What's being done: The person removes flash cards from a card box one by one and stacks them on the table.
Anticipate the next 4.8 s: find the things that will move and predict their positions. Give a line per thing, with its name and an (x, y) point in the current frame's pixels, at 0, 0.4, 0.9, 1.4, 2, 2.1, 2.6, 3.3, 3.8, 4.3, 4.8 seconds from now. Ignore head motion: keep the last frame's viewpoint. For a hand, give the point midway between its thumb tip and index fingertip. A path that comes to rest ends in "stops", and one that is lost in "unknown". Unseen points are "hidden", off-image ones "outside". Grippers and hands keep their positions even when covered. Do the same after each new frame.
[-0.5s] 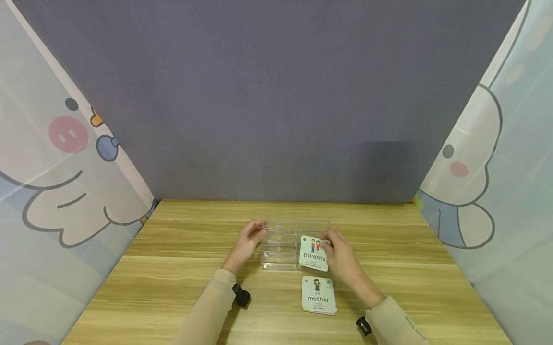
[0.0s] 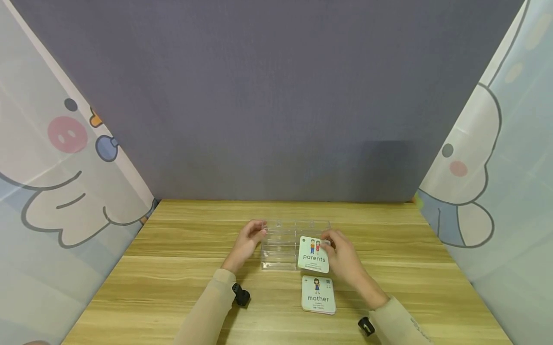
white "parents" flash card: (314, 254) (317, 257) (317, 261) (316, 264) (316, 271) (317, 272) (319, 278) (319, 285) (319, 288) (319, 292) (318, 293)
right hand: (322, 247) (325, 248) (326, 252) (325, 257) (326, 263) (326, 264) (327, 270) (325, 276) (325, 281) (323, 284) (323, 287)

